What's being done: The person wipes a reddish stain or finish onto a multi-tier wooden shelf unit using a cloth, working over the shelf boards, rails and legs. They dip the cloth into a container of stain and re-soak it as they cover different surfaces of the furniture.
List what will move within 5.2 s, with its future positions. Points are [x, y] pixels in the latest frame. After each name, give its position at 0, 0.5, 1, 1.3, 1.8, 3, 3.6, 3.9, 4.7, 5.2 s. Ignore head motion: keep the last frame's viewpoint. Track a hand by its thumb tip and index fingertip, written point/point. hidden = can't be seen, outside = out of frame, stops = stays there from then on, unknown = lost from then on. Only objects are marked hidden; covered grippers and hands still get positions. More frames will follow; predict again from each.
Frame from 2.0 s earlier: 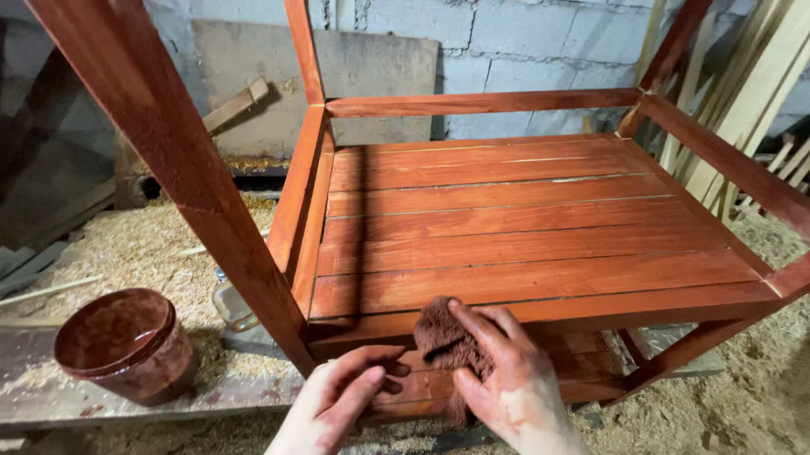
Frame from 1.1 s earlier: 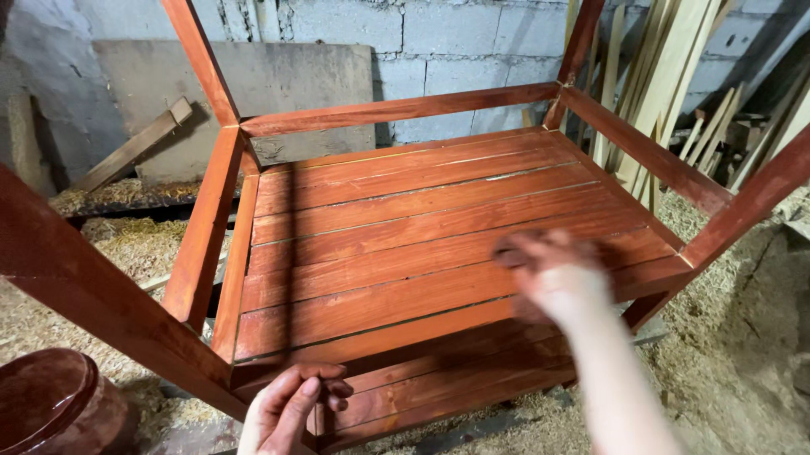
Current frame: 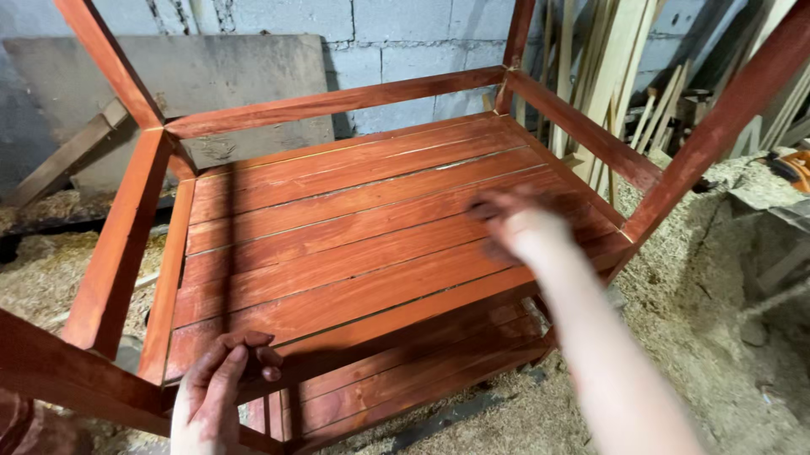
reddish-brown stained cloth: [496, 222] [457, 257] [558, 260] [627, 290] [583, 308] [641, 237] [566, 188] [532, 153] [528, 153] [493, 120]
left hand: [237, 351]/[262, 342] [250, 356]/[274, 344] [269, 359]/[289, 352] [310, 367]/[324, 360] [536, 319]/[526, 264] [535, 246]/[526, 228] [543, 235]/[526, 216] [521, 207]/[511, 179] [494, 196]/[483, 172] [489, 204]/[476, 183]
right hand: [497, 225]/[479, 196] [484, 266]/[461, 242] [558, 232]/[557, 229] [631, 287]/[647, 260] [610, 296]/[609, 268] [631, 235]/[650, 211] [581, 184]/[561, 177] [535, 150]/[524, 136] [540, 160]/[520, 138] [491, 124]/[478, 110]

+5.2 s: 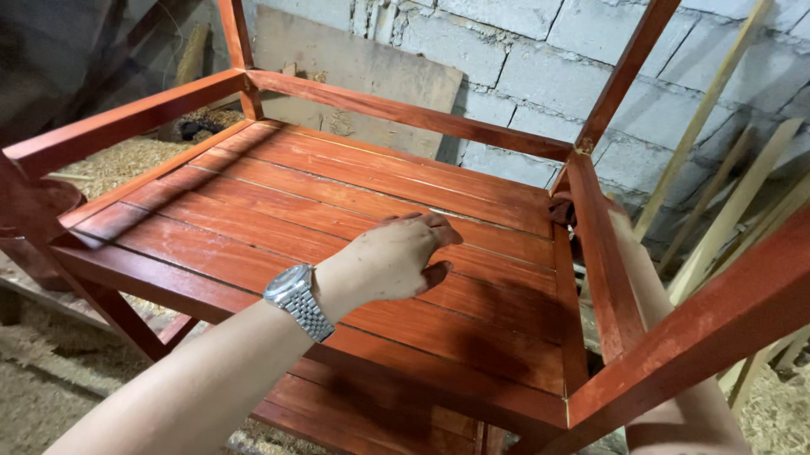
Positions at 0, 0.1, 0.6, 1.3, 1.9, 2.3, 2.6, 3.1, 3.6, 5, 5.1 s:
reddish-brown stained cloth: [562, 210] [561, 211] [572, 277] outside [472, 216] [530, 226] [502, 224] [466, 195] [533, 226] [457, 190] [430, 182]
left hand: [446, 269]/[452, 242] [451, 266]/[458, 239] [450, 280]/[461, 256] [510, 438]/[544, 354] [463, 230]/[481, 208] [540, 240]/[553, 237] [505, 236]/[507, 233] [450, 198]/[472, 192] [540, 233]/[541, 226] [451, 188]/[466, 191] [429, 179]/[442, 179]
right hand: [556, 213]/[552, 193] [557, 212]/[554, 193] [592, 280]/[572, 256] [685, 441]/[744, 438] [454, 368]/[504, 323] [485, 421]/[512, 384] [467, 405]/[487, 362] [469, 375]/[481, 335] [514, 292]/[541, 258] [496, 266]/[528, 238] [493, 259]/[526, 233]

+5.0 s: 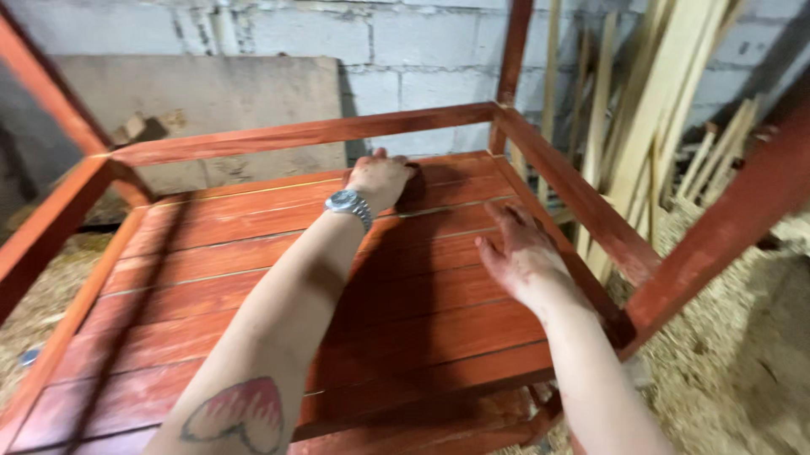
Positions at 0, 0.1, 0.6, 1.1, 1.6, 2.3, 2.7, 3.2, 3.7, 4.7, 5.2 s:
reddish-brown stained cloth: [400, 181] [371, 185] [265, 192] [468, 221] [231, 244] [448, 302] [207, 366] [285, 369] [258, 268] [224, 158] [195, 160]
left hand: [395, 182]/[407, 179] [370, 183]/[381, 177] [286, 169]/[288, 177] [458, 222]/[461, 203] [217, 246]/[233, 237] [472, 333]/[482, 317] [182, 387]/[204, 357] [257, 344]/[259, 292] [135, 364]/[147, 310] [200, 311]/[191, 268] [173, 314]/[164, 273]
right hand: [480, 238]/[493, 200] [474, 233]/[487, 196] [463, 213]/[476, 171] [487, 240]/[490, 204] [415, 255]/[413, 222] [499, 288]/[492, 242] [412, 319]/[397, 283] [281, 424]/[272, 298] [277, 273]/[214, 235] [245, 162]/[215, 155] [208, 163]/[171, 154]

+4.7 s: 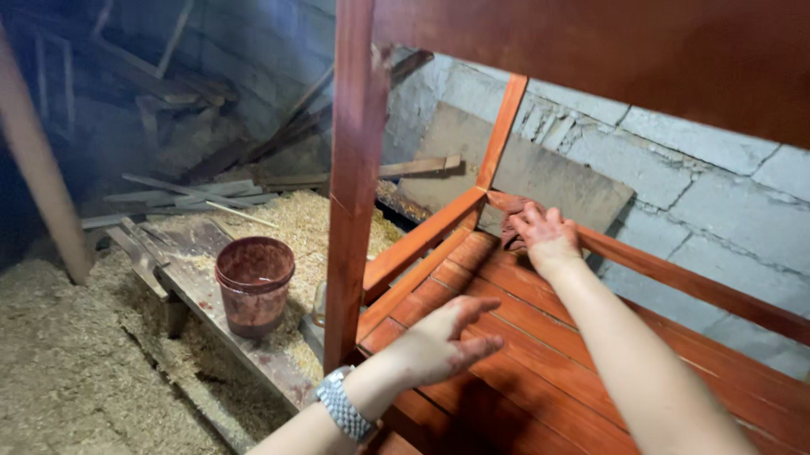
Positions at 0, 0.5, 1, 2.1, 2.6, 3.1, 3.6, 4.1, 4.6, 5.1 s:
reddish-brown stained cloth: [519, 225] [499, 214] [559, 239] [712, 310] [702, 342] [540, 393] [511, 280] [549, 128] [531, 81] [522, 121]
left hand: [500, 344]/[497, 303] [484, 332]/[482, 294] [487, 326]/[484, 292] [503, 315]/[502, 288] [503, 340]/[514, 320] [499, 339]/[498, 320] [499, 264]/[497, 249] [502, 272]/[483, 222] [513, 301]/[489, 250] [506, 303]/[491, 261]
right hand: [533, 237]/[514, 219] [506, 221]/[487, 201] [574, 255]/[554, 227] [733, 336]/[696, 286] [687, 335]/[690, 319] [545, 361]/[516, 366] [490, 305]/[516, 226] [540, 159]/[541, 116] [541, 104]/[511, 75] [536, 141]/[501, 119]

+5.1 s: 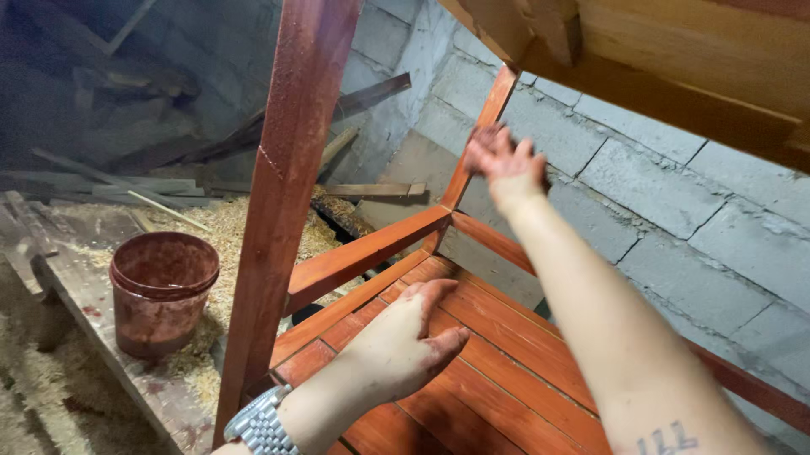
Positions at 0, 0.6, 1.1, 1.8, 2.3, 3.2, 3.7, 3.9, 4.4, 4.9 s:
reddish-brown stained cloth: [491, 149] [474, 188] [482, 190] [493, 191] [475, 201] [472, 203] [509, 113] [499, 138] [522, 107] [462, 178]
left hand: [462, 333]/[449, 284] [451, 340]/[445, 300] [444, 335]/[441, 304] [430, 323]/[431, 298] [433, 333]/[433, 305] [434, 320]/[435, 296] [434, 320]/[435, 294] [428, 318]/[431, 295] [453, 283]/[442, 241] [443, 295]/[441, 263]
right hand: [503, 171]/[471, 144] [484, 203]/[458, 180] [474, 203]/[476, 189] [482, 215]/[481, 195] [466, 207]/[463, 200] [468, 215]/[463, 203] [511, 80]/[535, 71] [500, 112]/[519, 123] [503, 144]/[503, 97] [461, 205]/[449, 167]

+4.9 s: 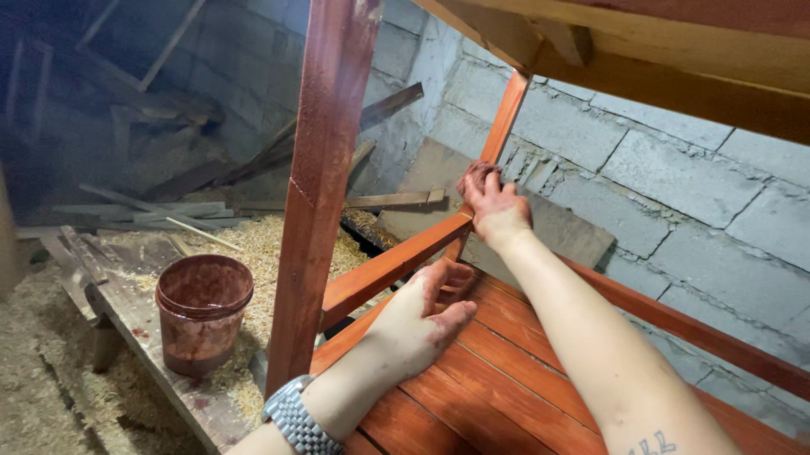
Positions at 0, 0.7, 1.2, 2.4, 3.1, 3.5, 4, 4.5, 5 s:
reddish-brown stained cloth: [481, 185] [488, 186] [432, 186] [392, 149] [354, 130] [402, 133] [385, 231] outside outside
left hand: [471, 305]/[466, 273] [452, 316]/[449, 283] [397, 370]/[415, 344] [270, 255]/[290, 235] [228, 245]/[252, 224] [206, 218]/[236, 200] [246, 273]/[269, 259] [233, 386]/[260, 374] outside/[261, 430]
right hand: [482, 211]/[467, 175] [491, 219]/[474, 175] [439, 178]/[445, 123] [376, 141]/[423, 98] [326, 170]/[366, 100] [378, 157]/[423, 92] [348, 263]/[402, 210] outside outside

